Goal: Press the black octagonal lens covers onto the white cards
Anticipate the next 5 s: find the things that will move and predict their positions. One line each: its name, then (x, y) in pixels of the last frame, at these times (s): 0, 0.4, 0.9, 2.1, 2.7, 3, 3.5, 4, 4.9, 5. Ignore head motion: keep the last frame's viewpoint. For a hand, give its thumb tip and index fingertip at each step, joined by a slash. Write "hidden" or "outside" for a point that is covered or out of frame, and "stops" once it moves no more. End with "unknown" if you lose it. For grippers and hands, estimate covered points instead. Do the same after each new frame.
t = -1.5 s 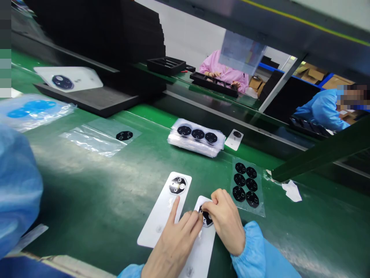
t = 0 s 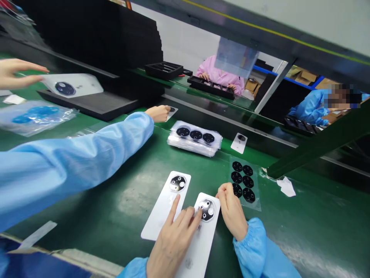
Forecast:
white phone back card: (200, 241) (207, 235) (201, 196) (195, 183) stops
left hand: (186, 221)/(203, 210) (190, 217)/(205, 213) (196, 176)/(203, 174) (187, 163)/(194, 165) (188, 163)/(195, 165) (188, 165)/(196, 165) (189, 165)/(195, 165) (187, 162)/(196, 163) (184, 160)/(194, 161) (186, 160)/(194, 161)
right hand: (221, 189)/(219, 195) (220, 180)/(218, 184) (212, 147)/(213, 153) (201, 141)/(202, 147) (202, 140)/(203, 147) (202, 140)/(203, 146) (201, 139)/(202, 146) (202, 137)/(203, 144) (213, 136)/(212, 141) (214, 145)/(213, 149)

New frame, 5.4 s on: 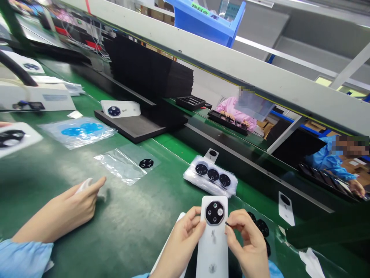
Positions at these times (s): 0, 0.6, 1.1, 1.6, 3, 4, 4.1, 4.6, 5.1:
white phone back card: (213, 240) (216, 240) (215, 239) (214, 238) (213, 237) (216, 244) (216, 244) (217, 248) (216, 248)
tiny black scrap: (227, 224) (227, 219) (220, 221) (217, 221) (220, 221) hidden hidden hidden hidden
left hand: (212, 218)/(213, 215) (214, 219)/(211, 217) (212, 220)/(209, 217) (214, 225)/(210, 220) (211, 218)/(207, 216) (213, 222)/(213, 218) (213, 223)/(213, 219) (218, 225)/(213, 224) (219, 228)/(213, 225)
right hand: (228, 227)/(228, 230) (230, 223)/(225, 225) (224, 227)/(221, 227) (224, 226)/(219, 225) (225, 222)/(221, 224) (239, 213)/(236, 220) (237, 214)/(235, 217) (226, 225)/(222, 225) (222, 228)/(216, 228)

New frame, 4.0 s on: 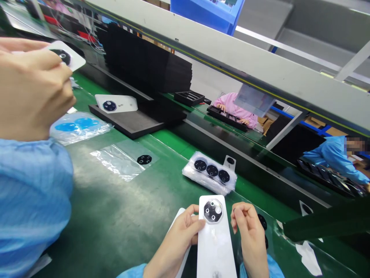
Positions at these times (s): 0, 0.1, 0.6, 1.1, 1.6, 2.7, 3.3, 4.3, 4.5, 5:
white phone back card: (214, 239) (215, 240) (215, 243) (215, 243) (216, 242) (220, 249) (220, 249) (211, 240) (224, 268) outside
tiny black scrap: hidden hidden hidden hidden hidden hidden (268, 213) (235, 210) (231, 209) (231, 209)
left hand: (212, 218)/(212, 214) (212, 219)/(212, 215) (217, 222)/(212, 220) (218, 224)/(212, 221) (218, 225)/(212, 219) (219, 228)/(216, 225) (220, 229)/(217, 227) (215, 224)/(206, 204) (229, 248)/(218, 225) (242, 260)/(228, 247)
right hand: (237, 208)/(234, 216) (236, 210)/(234, 213) (225, 221)/(221, 221) (221, 223)/(215, 223) (223, 219)/(218, 221) unknown

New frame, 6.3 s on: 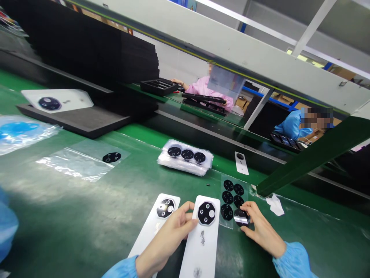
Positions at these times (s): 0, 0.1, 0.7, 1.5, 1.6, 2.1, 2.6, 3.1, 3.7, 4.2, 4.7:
black octagonal lens cover: (242, 218) (242, 218) (242, 220) (210, 216) (210, 216) (209, 216) (209, 216) stops
left hand: (204, 217)/(200, 217) (204, 217)/(200, 217) (207, 217)/(202, 216) (206, 219)/(207, 207) (206, 219)/(207, 208) (206, 220)/(208, 207) (206, 219)/(208, 207) (205, 219)/(207, 206) stops
right hand: (246, 226)/(240, 211) (247, 226)/(240, 211) (248, 230)/(242, 212) (217, 226)/(210, 209) (217, 226)/(210, 209) (218, 226)/(209, 210) (218, 226)/(209, 211) (217, 224)/(208, 211) (217, 224)/(207, 212) (218, 224)/(206, 214) (216, 222)/(206, 215)

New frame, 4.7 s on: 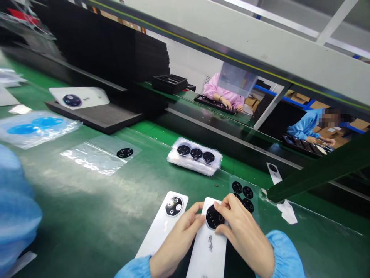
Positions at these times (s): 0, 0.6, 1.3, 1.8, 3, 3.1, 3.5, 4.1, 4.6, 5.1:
white phone back card: (210, 241) (206, 237) (204, 235) (204, 234) (204, 233) (204, 233) (203, 234) (203, 235) (201, 235) (200, 236)
black octagonal lens cover: (215, 217) (211, 213) (210, 211) (210, 210) (210, 210) (210, 210) stops
left hand: (211, 214)/(214, 207) (205, 209)/(209, 202) (205, 207)/(209, 200) (205, 207)/(209, 199) (203, 207)/(208, 199) (203, 207)/(208, 199) (203, 207)/(208, 200) (203, 207)/(207, 200) (204, 205)/(207, 201) (204, 204)/(207, 200)
right hand: (225, 225)/(215, 217) (220, 221)/(210, 212) (221, 219)/(209, 210) (220, 219)/(209, 207) (222, 218)/(208, 205) (222, 218)/(208, 205) (222, 218)/(208, 208) (219, 219)/(208, 210) (217, 218)/(208, 212) (215, 218)/(204, 198)

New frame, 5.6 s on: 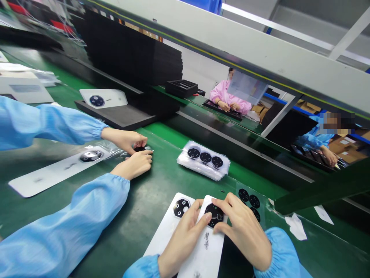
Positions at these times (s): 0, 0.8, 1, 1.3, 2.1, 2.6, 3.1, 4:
left hand: (214, 212)/(214, 206) (215, 211)/(215, 206) (216, 213)/(216, 207) (217, 214)/(215, 210) (220, 224)/(225, 216) (225, 226)/(231, 227) (222, 220)/(217, 205) (216, 223)/(217, 205)
right hand: (221, 224)/(212, 205) (227, 211)/(221, 211) (222, 217)/(221, 219) (222, 216)/(224, 224) (228, 206)/(227, 224) (229, 205)/(227, 222) (227, 211)/(225, 220) (224, 213)/(230, 226)

